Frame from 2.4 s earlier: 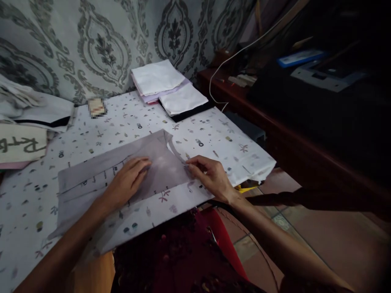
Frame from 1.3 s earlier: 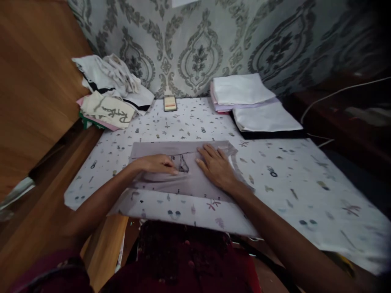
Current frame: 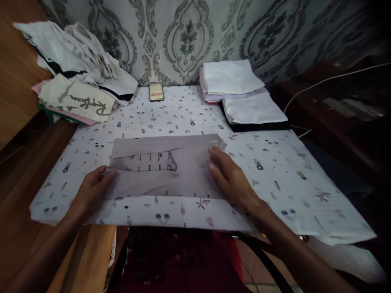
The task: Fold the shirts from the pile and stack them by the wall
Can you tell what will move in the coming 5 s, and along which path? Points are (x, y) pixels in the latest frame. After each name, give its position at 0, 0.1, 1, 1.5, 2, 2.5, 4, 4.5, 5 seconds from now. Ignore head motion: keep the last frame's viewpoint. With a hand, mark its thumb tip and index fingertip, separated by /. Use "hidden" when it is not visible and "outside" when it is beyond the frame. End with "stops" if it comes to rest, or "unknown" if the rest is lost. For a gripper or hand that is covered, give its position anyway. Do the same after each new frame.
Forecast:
left hand: (117, 170)/(114, 176) (116, 170)/(113, 174) (108, 173)/(106, 172) (141, 184)/(137, 164) (143, 175)/(145, 159) (137, 173)/(142, 161) (141, 154)/(131, 138) (142, 148)/(136, 134) (143, 151)/(138, 137)
right hand: (209, 164)/(206, 150) (201, 177)/(198, 160) (155, 221)/(140, 214) (155, 214)/(146, 197) (154, 158)/(147, 158) (136, 148)/(135, 150) (158, 149)/(158, 136) (165, 143)/(166, 131) (192, 140)/(198, 128)

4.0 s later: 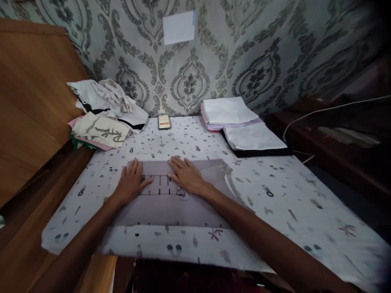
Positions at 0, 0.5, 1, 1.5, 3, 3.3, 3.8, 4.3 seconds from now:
grey printed T-shirt: (176, 194) (176, 194) (177, 195) (177, 194) (182, 191) (182, 191) (195, 195) (201, 196)
left hand: (152, 178)/(143, 163) (153, 173)/(148, 159) (154, 176)/(149, 162) (150, 173)/(147, 162) (132, 164)/(128, 163) (132, 163)/(128, 162) (158, 154)/(158, 151) (186, 164)/(181, 163)
right hand: (169, 174)/(168, 162) (175, 169)/(176, 157) (200, 167)/(205, 155) (217, 164)/(218, 154) (122, 227)/(119, 225) (126, 222)/(122, 218) (161, 222)/(165, 218) (180, 214)/(183, 213)

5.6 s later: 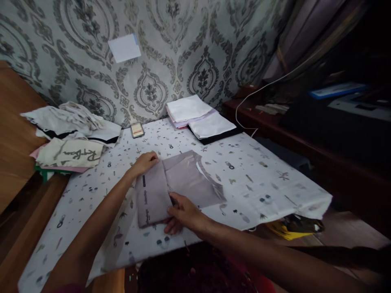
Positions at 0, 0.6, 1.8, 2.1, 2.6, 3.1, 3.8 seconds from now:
left hand: (159, 160)/(156, 163) (157, 176)/(155, 166) (141, 164)/(142, 167) (141, 164)/(143, 165) (146, 210)/(142, 207) (142, 220)/(142, 220) (137, 224)/(139, 218)
right hand: (166, 211)/(165, 194) (158, 171)/(151, 165) (161, 161)/(156, 158) (148, 173)/(145, 165) (147, 179)/(146, 169) (166, 217)/(164, 219) (166, 213)/(164, 219)

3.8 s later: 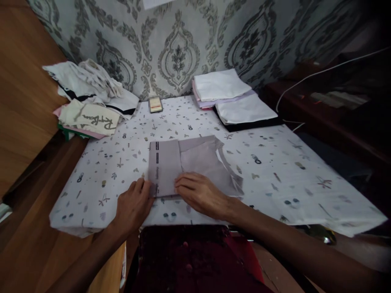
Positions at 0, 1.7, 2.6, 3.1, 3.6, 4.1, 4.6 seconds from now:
grey printed T-shirt: (191, 167) (215, 166) (210, 168) (211, 168) (212, 166) (212, 168) (211, 170)
left hand: (148, 195)/(150, 190) (225, 157)/(220, 143) (194, 134)/(196, 132) (199, 133)/(196, 136) (194, 144)/(192, 146) (200, 193)/(197, 186) (196, 198)/(197, 189)

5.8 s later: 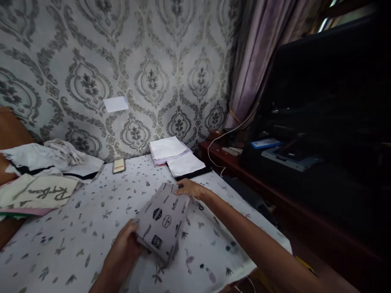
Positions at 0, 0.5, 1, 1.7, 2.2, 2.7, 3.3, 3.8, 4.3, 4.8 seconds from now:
grey printed T-shirt: (162, 220) (180, 180) (187, 164) stops
cream Ray-Ban T-shirt: (38, 193) (38, 193) (38, 193) (38, 193) (43, 182) (46, 179) (63, 206) (88, 210) (113, 229) (121, 232)
left hand: (144, 224)/(146, 223) (164, 184)/(160, 176) (176, 165)/(172, 162) (156, 178)/(153, 174) (43, 195)/(54, 187) (36, 174)/(39, 174) (95, 174)/(96, 177) (92, 243)/(101, 229) (77, 212)/(74, 214) (94, 216)/(93, 212)
right hand: (173, 195)/(173, 193) (196, 167)/(194, 167) (202, 160)/(199, 158) unknown

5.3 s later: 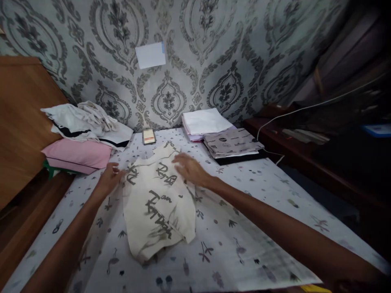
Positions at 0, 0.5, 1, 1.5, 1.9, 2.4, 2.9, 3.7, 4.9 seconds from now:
cream Ray-Ban T-shirt: (158, 203) (157, 205) (167, 219) (165, 215) (167, 209) (170, 211) (168, 211) (168, 211) (163, 213)
left hand: (125, 169)/(118, 165) (131, 216)/(125, 221) (120, 203)/(113, 202) (126, 166)/(122, 167) (144, 165)/(145, 161) (184, 164)/(187, 159) (191, 175)/(191, 166) (121, 270)/(129, 270) (149, 181)/(141, 169)
right hand: (176, 165)/(171, 162) (195, 203)/(190, 205) (232, 249)/(217, 234) (178, 150)/(176, 149) (183, 152)/(184, 151) (202, 161)/(200, 163) (211, 197)/(215, 200) (225, 266)/(225, 279) (161, 177)/(158, 169)

